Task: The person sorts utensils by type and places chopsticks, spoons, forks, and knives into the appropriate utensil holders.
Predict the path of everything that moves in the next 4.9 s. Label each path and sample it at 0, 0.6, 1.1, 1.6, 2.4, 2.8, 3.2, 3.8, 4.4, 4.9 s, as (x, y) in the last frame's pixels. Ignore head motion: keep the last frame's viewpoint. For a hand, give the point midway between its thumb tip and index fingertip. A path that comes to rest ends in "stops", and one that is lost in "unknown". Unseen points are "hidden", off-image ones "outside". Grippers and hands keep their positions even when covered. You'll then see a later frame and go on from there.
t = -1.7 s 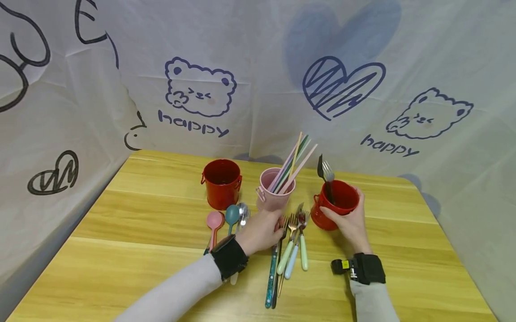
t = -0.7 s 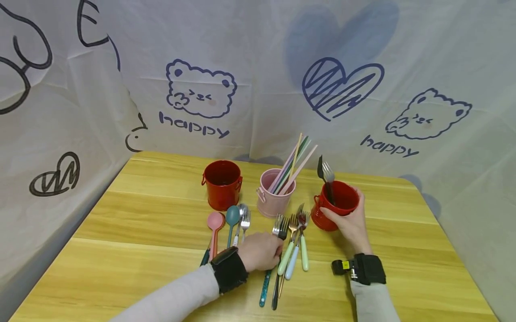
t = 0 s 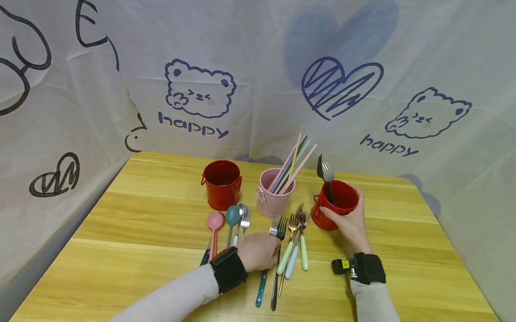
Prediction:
teal-handled fork: (268, 261) (267, 257) (268, 256) (272, 250) (294, 229) (305, 206) (314, 188) (325, 173) (325, 179) (327, 185)
left hand: (271, 251) (270, 247) (271, 242) (273, 244) (294, 227) (306, 205) (315, 187) (324, 173) (324, 179) (324, 185)

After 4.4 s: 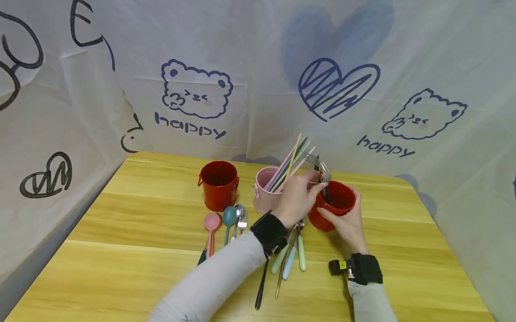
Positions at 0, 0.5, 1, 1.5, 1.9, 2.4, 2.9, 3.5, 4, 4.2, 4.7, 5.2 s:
teal-handled fork: (322, 180) (324, 186) (323, 192) stops
left hand: (320, 180) (320, 186) (313, 200) (301, 212) (287, 220) (275, 234) (269, 251) (268, 253) (269, 252) (267, 251) (266, 242) (265, 246)

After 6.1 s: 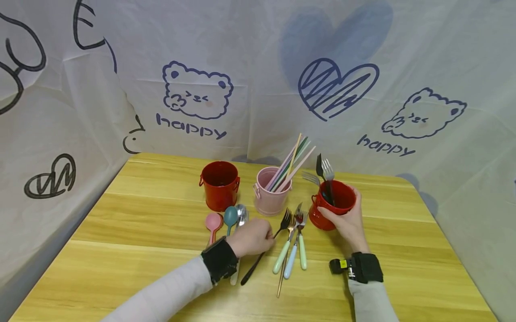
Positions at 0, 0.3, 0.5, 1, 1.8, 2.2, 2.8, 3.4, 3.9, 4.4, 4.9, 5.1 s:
black fork: (268, 246) (274, 239) (284, 227) (307, 192) (316, 180) (319, 182) (322, 186) (323, 191) stops
left hand: (268, 239) (275, 233) (284, 224) (306, 195) (315, 179) (315, 182) (315, 187) (308, 196) (297, 202) (290, 214) (291, 226) (291, 226)

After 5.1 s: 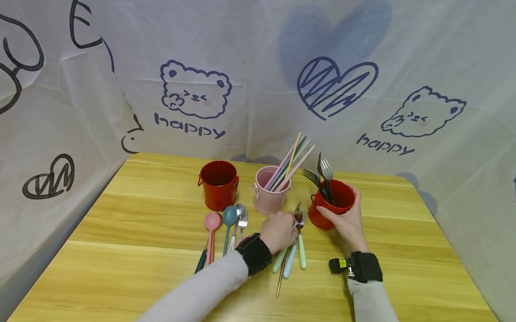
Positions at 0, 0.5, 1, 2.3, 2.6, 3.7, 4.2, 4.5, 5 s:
pale green-handled fork: (286, 244) (286, 244) (285, 244) (283, 240) (283, 239) (290, 222) (295, 209) (301, 198) (317, 173)
left hand: (290, 225) (289, 227) (286, 234) (284, 234) (284, 234) (289, 220) (295, 208) (301, 199) (317, 179)

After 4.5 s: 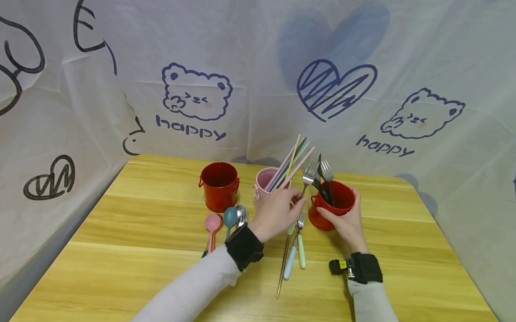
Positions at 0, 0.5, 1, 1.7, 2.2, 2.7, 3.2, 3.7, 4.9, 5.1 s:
pale green-handled fork: (301, 199) (317, 174) (322, 173) (323, 189) (330, 191) stops
left hand: (301, 200) (317, 180) (321, 177) (318, 188) (305, 202) (294, 210) (286, 219) (282, 234) (284, 241) (284, 242)

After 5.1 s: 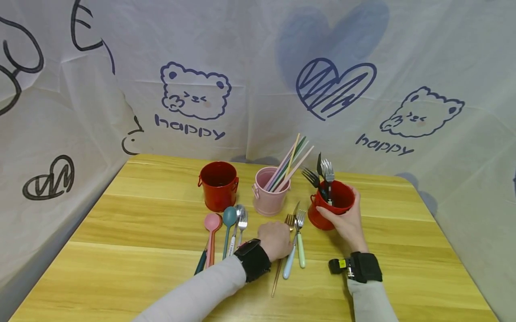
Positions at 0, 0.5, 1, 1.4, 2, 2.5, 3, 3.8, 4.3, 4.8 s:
gold fork: (281, 255) (276, 251) (276, 245) (279, 239) (288, 223) (296, 205) (302, 182) (316, 177) (318, 184) (321, 190)
left hand: (283, 241) (281, 240) (277, 233) (281, 228) (288, 213) (295, 199) (300, 179) (310, 169) (313, 179) (310, 192)

